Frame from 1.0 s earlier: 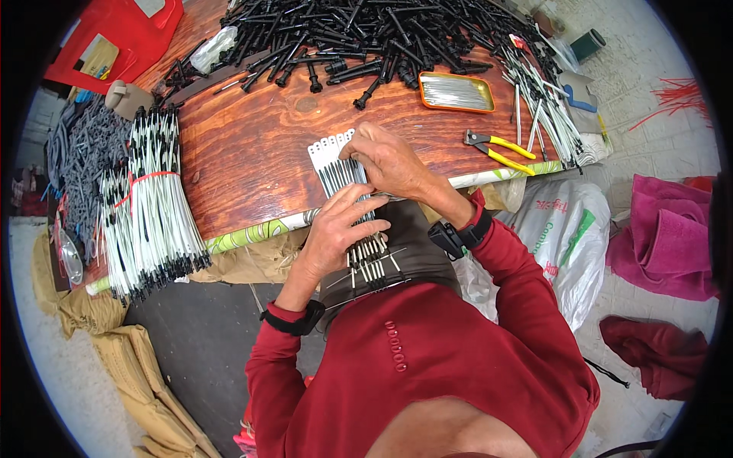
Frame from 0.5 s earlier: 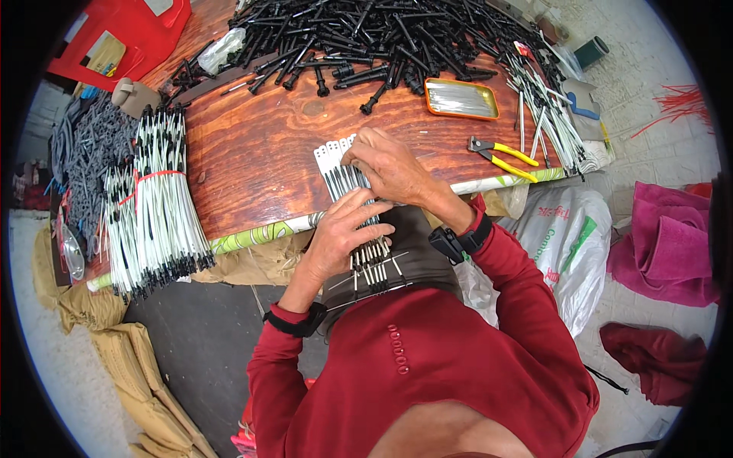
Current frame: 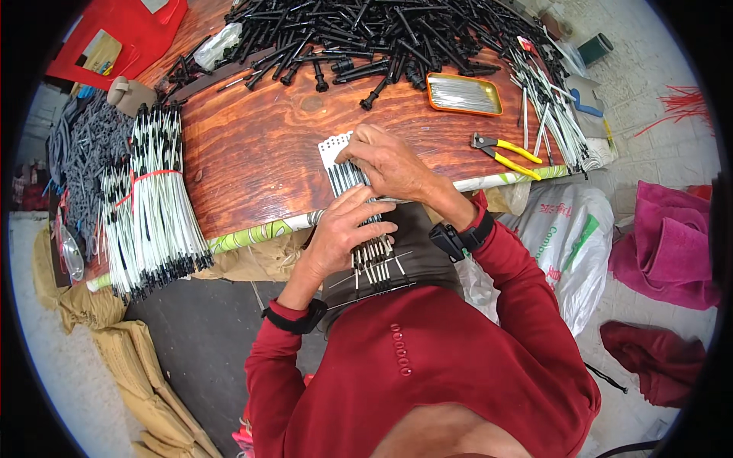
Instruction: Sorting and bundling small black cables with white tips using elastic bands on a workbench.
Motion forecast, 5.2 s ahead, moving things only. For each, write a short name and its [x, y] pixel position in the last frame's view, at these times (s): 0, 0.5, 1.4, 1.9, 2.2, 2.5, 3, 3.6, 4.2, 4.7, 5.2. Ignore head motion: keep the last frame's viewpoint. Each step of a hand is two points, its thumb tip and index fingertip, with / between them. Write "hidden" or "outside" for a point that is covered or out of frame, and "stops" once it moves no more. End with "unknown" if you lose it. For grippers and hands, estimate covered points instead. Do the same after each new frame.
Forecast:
right hand: [356, 161]/[349, 161] [362, 161]/[351, 160] [355, 172]/[345, 162] [352, 169]/[344, 162] [350, 169]/[341, 164] [349, 165]/[342, 165] [349, 170]/[341, 170] [352, 175]/[340, 169] [351, 172]/[339, 169] [375, 158]/[368, 152] [369, 165]/[365, 158]

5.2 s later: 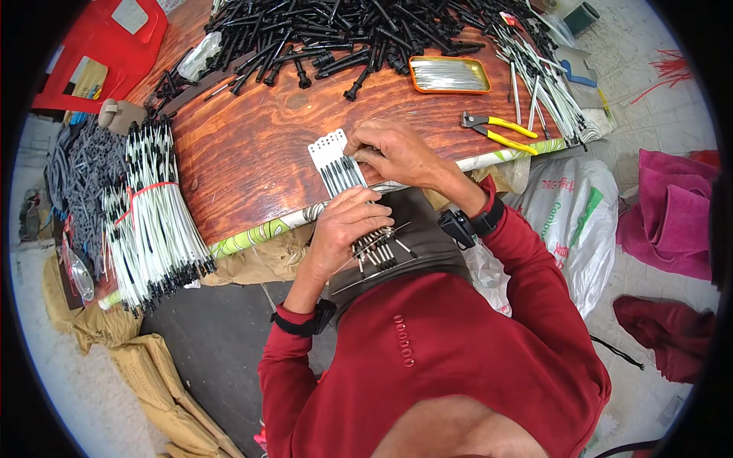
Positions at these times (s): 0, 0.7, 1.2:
right hand: [359, 156]/[354, 149] [337, 166]/[308, 173] [344, 161]/[306, 179]

